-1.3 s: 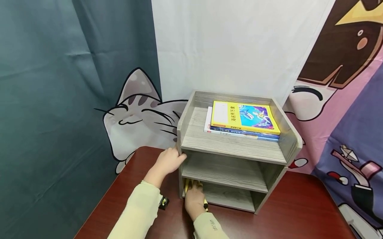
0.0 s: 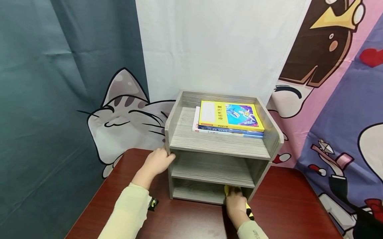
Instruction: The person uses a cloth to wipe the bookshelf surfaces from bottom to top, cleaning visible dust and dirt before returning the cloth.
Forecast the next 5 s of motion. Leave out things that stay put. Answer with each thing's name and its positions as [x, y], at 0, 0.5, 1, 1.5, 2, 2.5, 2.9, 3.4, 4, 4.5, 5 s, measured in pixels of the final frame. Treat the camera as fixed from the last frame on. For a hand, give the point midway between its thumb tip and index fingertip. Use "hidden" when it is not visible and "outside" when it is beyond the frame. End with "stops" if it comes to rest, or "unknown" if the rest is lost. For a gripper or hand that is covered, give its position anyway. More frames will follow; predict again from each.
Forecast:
yellow cloth with black trim: [229, 193] [227, 207] [239, 201] [241, 183] [241, 177] [222, 176] [235, 175] [232, 176] [231, 176] [236, 176] [213, 174]
right hand: [232, 199] [229, 210] [240, 205] [242, 186] [242, 179] [223, 177] [235, 178] [230, 177] [231, 178] [235, 177] [212, 174]

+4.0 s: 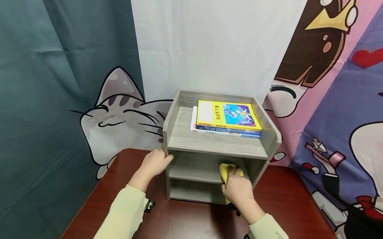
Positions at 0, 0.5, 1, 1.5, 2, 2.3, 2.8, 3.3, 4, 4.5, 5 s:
yellow cloth with black trim: [227, 175] [232, 175] [210, 173] [189, 170] [177, 167] [178, 167] [185, 170] [181, 168] [231, 174] [234, 175] [201, 171]
left hand: [169, 153] [169, 154] [168, 155] [169, 154] [169, 152] [170, 152] [170, 152] [169, 153] [168, 155] [168, 129] [168, 121]
right hand: [227, 178] [231, 177] [209, 174] [188, 171] [175, 170] [173, 171] [173, 175] [179, 173] [230, 177] [233, 179] [200, 174]

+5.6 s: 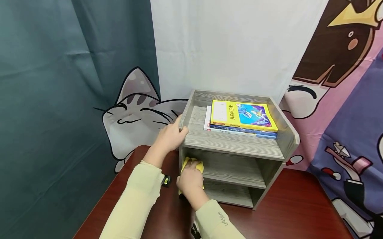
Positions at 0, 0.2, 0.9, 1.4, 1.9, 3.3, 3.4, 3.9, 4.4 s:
yellow cloth with black trim: [188, 169] [184, 172] [180, 168] [177, 170] [179, 171] [181, 176] [180, 174] [180, 171] [180, 169]
right hand: [185, 169] [184, 167] [185, 154] [180, 157] [181, 157] [182, 163] [182, 160] [182, 160] [182, 157]

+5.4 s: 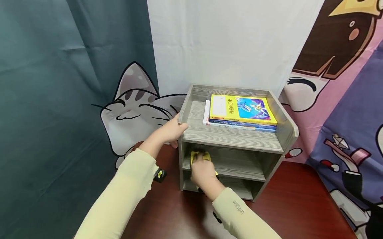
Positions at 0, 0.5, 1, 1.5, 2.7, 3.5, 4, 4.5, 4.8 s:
yellow cloth with black trim: [199, 160] [216, 165] [233, 167] [249, 169] [253, 182] [248, 186] [249, 188] [249, 177] [253, 176]
left hand: [185, 118] [185, 118] [185, 118] [184, 117] [181, 124] [244, 171] [245, 169] [246, 159] [253, 157]
right hand: [195, 164] [214, 167] [231, 169] [247, 171] [252, 179] [247, 182] [250, 183] [298, 137] [288, 115]

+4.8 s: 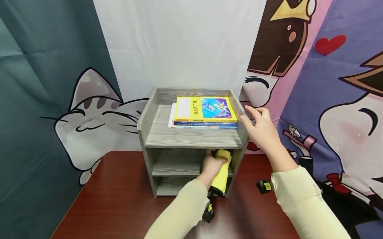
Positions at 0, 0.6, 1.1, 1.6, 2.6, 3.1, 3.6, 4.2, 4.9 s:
yellow cloth with black trim: [221, 173] [230, 174] [230, 174] [237, 168] [234, 170] [230, 176] [236, 170] [232, 169] [230, 180]
left hand: [220, 155] [230, 160] [230, 159] [237, 150] [235, 150] [230, 160] [236, 150] [232, 151] [231, 167]

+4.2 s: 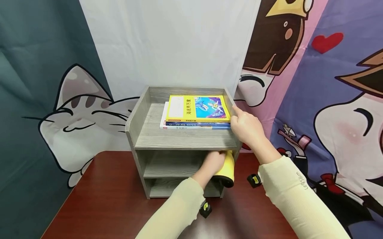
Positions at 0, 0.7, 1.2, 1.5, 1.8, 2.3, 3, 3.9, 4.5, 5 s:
yellow cloth with black trim: [226, 170] [224, 182] [222, 181] [220, 190] [218, 141] [232, 151] [234, 144] [232, 148] [233, 149] [226, 144]
left hand: [226, 151] [225, 168] [221, 170] [227, 168] [220, 123] [235, 129] [235, 127] [237, 136] [233, 142] [228, 146]

